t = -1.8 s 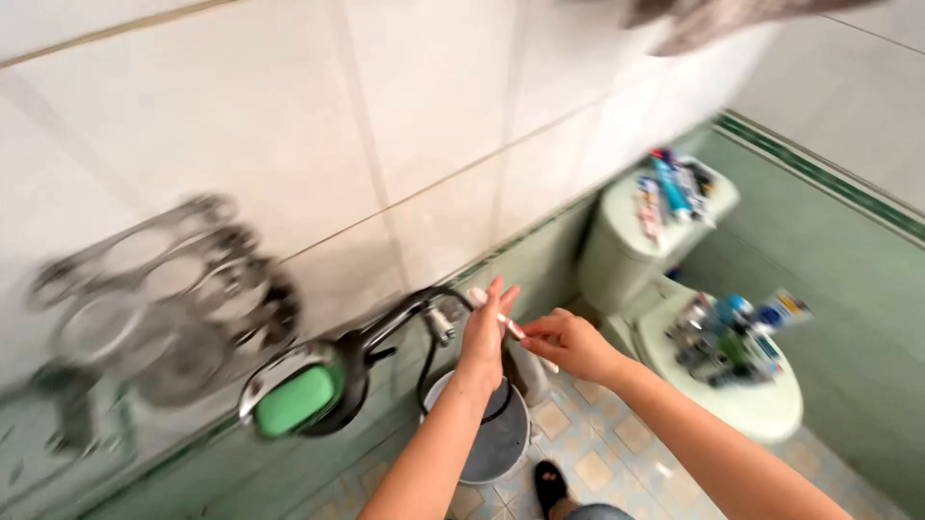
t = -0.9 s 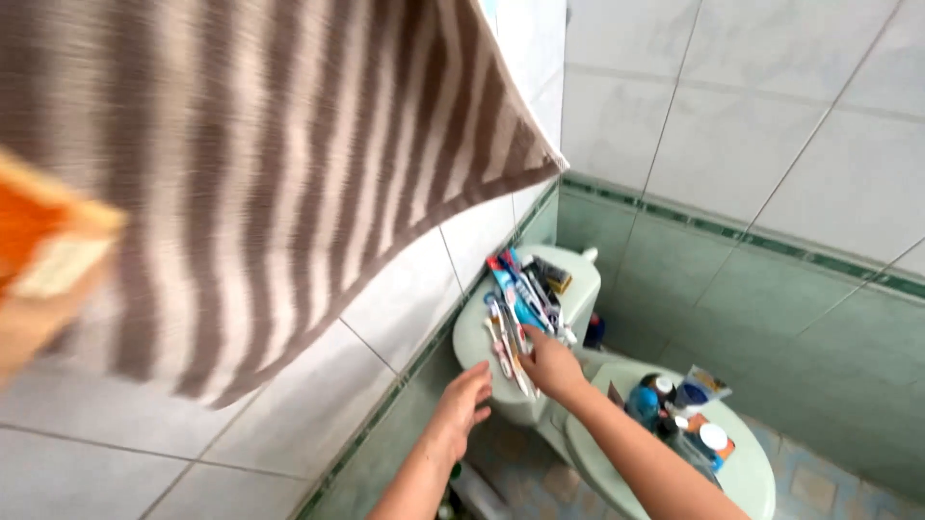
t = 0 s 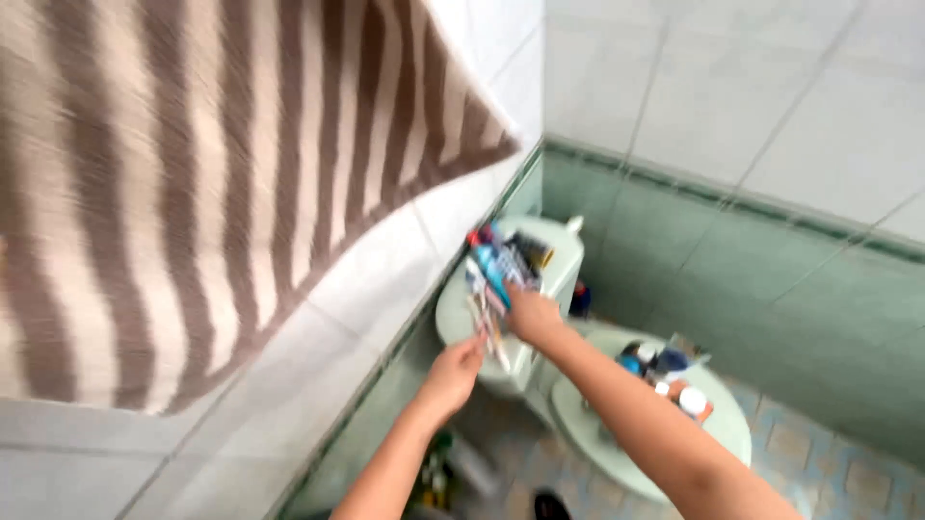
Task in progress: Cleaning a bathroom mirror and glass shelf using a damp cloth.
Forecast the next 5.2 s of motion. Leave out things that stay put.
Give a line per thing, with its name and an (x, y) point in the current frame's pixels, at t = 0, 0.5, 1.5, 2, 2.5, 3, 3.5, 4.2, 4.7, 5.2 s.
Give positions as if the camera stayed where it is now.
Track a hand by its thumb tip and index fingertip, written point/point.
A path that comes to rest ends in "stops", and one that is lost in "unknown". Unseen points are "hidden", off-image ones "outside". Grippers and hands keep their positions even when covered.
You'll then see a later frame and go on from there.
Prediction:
light blue cloth: hidden outside outside outside (578, 313) outside outside outside outside outside
left hand: (479, 353)/(483, 339) (638, 236)/(640, 197) outside outside (481, 320)/(409, 285) outside outside outside outside outside
right hand: (515, 312)/(511, 284) (680, 9)/outside outside outside (554, 140)/(507, 148) outside outside outside outside outside

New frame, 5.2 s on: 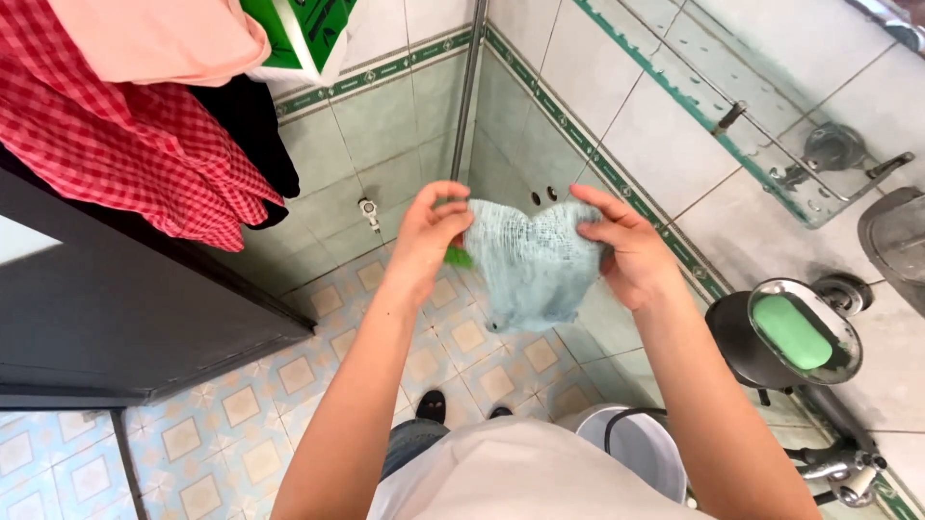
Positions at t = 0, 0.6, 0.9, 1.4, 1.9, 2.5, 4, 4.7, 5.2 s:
light blue cloth: (532, 263) (524, 242) (510, 234) (517, 249) (497, 250) (529, 211) (562, 199) (539, 236) (560, 200)
left hand: (468, 216)/(465, 193) (478, 201)/(485, 179) (465, 197)/(475, 179) (461, 206)/(463, 194) (518, 209)/(516, 201) (464, 246)/(483, 249) (464, 254)/(471, 280) (457, 208)/(477, 204) (485, 237)/(529, 268)
right hand: (585, 227)/(580, 188) (584, 214)/(579, 178) (581, 214)/(574, 190) (567, 227)/(571, 206) (524, 237)/(531, 207) (520, 155)/(536, 165) (576, 103)/(572, 112) (542, 178)/(527, 168) (610, 75)/(611, 55)

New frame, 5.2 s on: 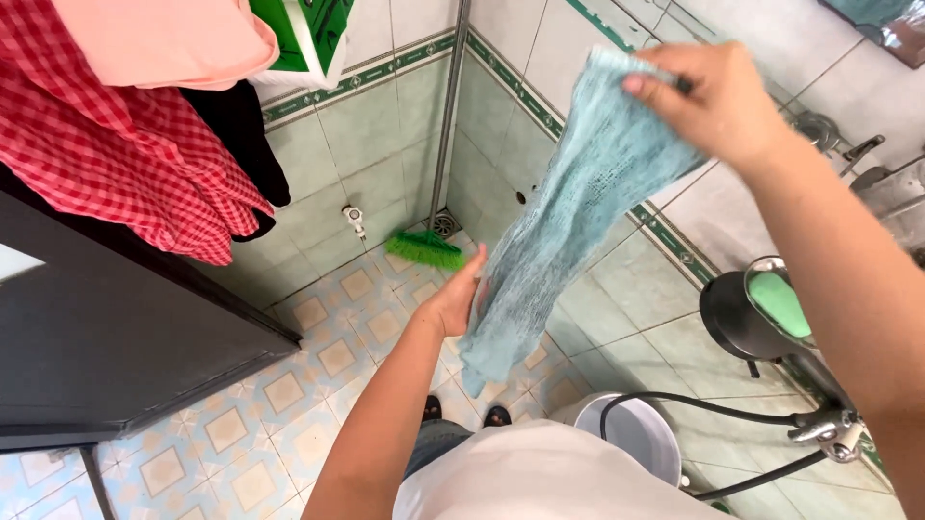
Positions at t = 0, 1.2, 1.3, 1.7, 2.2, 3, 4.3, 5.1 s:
light blue cloth: (571, 209) (558, 189) (560, 178) (495, 225) (493, 227) (515, 267) (523, 229) (476, 298)
left hand: (482, 244)/(524, 274) (474, 220)/(440, 201) (479, 231)/(472, 226) (485, 192)/(520, 194) (486, 212)/(523, 213) (524, 234)/(537, 221) (477, 215)/(510, 215) (463, 293)/(469, 290)
right hand: (625, 87)/(624, 67) (581, 164)/(586, 159) (573, 172)/(591, 160) (508, 320)/(503, 280) (526, 265)/(528, 209) (541, 219)/(511, 185) (552, 216)/(548, 139) (560, 298)/(561, 285)

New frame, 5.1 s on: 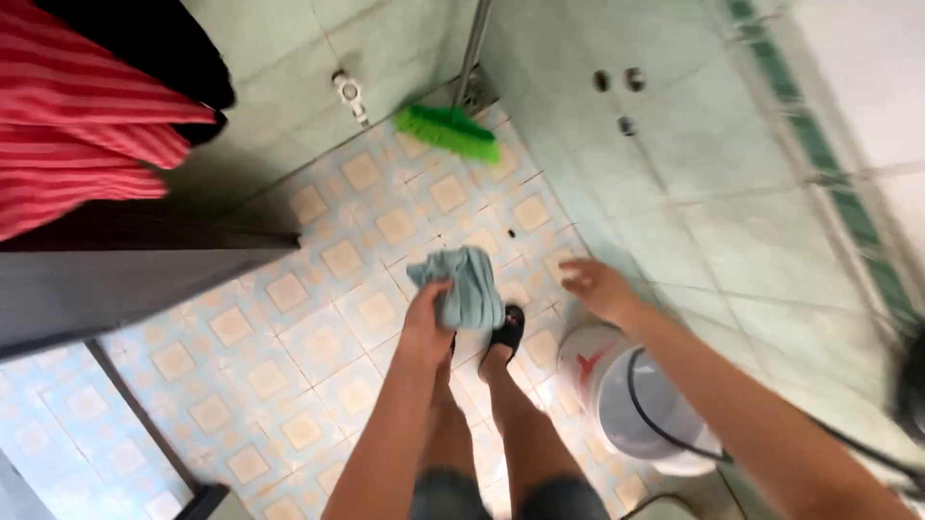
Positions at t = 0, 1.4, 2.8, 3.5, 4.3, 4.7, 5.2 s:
light blue cloth: (462, 287) (459, 233) (826, 312) outside hidden outside outside
small black piece: (512, 233) hidden outside outside outside stops
left hand: (445, 282)/(453, 277) (446, 230)/(450, 225) (810, 292)/(809, 285) outside outside outside outside
right hand: (564, 284)/(563, 267) (511, 231)/(506, 231) outside outside unknown

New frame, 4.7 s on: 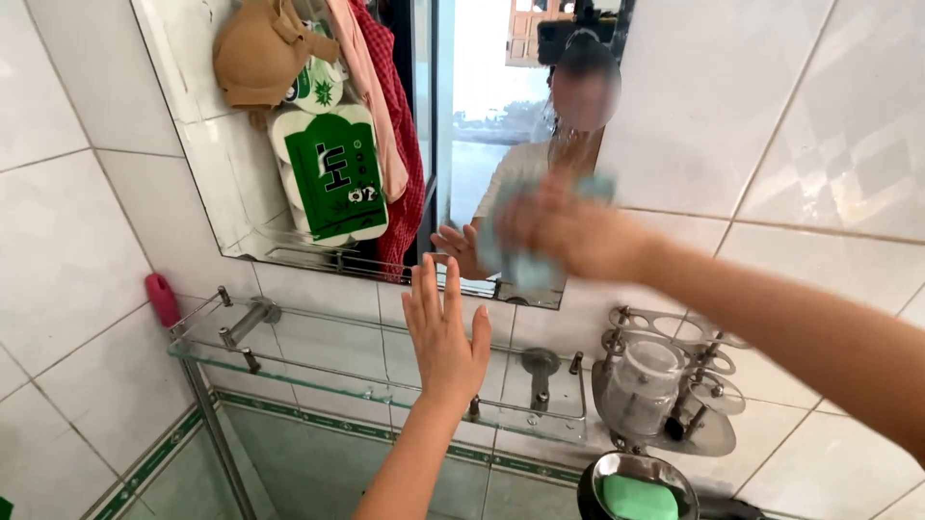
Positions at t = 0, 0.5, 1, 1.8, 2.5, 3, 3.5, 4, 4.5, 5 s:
light blue cloth: (535, 231) (511, 210) outside outside outside outside outside outside outside outside
left hand: (483, 308)/(450, 260) (477, 310)/(443, 262) (472, 313)/(434, 261) (542, 18)/outside outside outside outside outside outside outside
right hand: (536, 248)/(498, 233) (521, 272)/(461, 201) (537, 14)/outside outside outside outside outside outside outside outside

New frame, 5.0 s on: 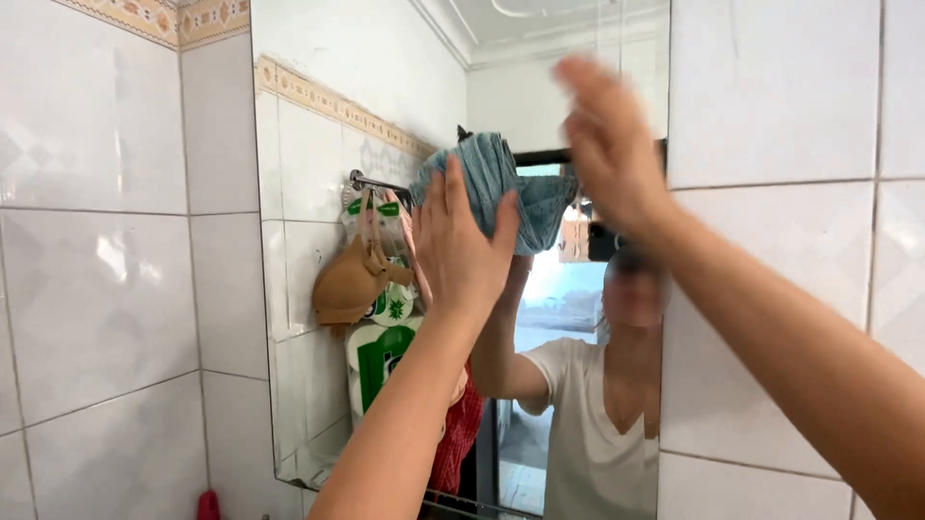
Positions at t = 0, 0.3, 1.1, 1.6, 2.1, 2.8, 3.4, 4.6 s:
light blue cloth: (484, 191) (605, 218) (455, 242) (512, 280) (643, 373) (549, 209) (466, 55) outside
left hand: (509, 199)/(450, 156) (654, 278)/(626, 190) (483, 281)/(474, 221) (518, 336)/(533, 282) (641, 426)/(661, 374) (569, 268)/(564, 196) (497, 93)/(487, 23) outside
right hand: (572, 122)/(559, 65) (647, 73)/(664, 16) (592, 152)/(596, 124) (592, 172)/(602, 161) unknown

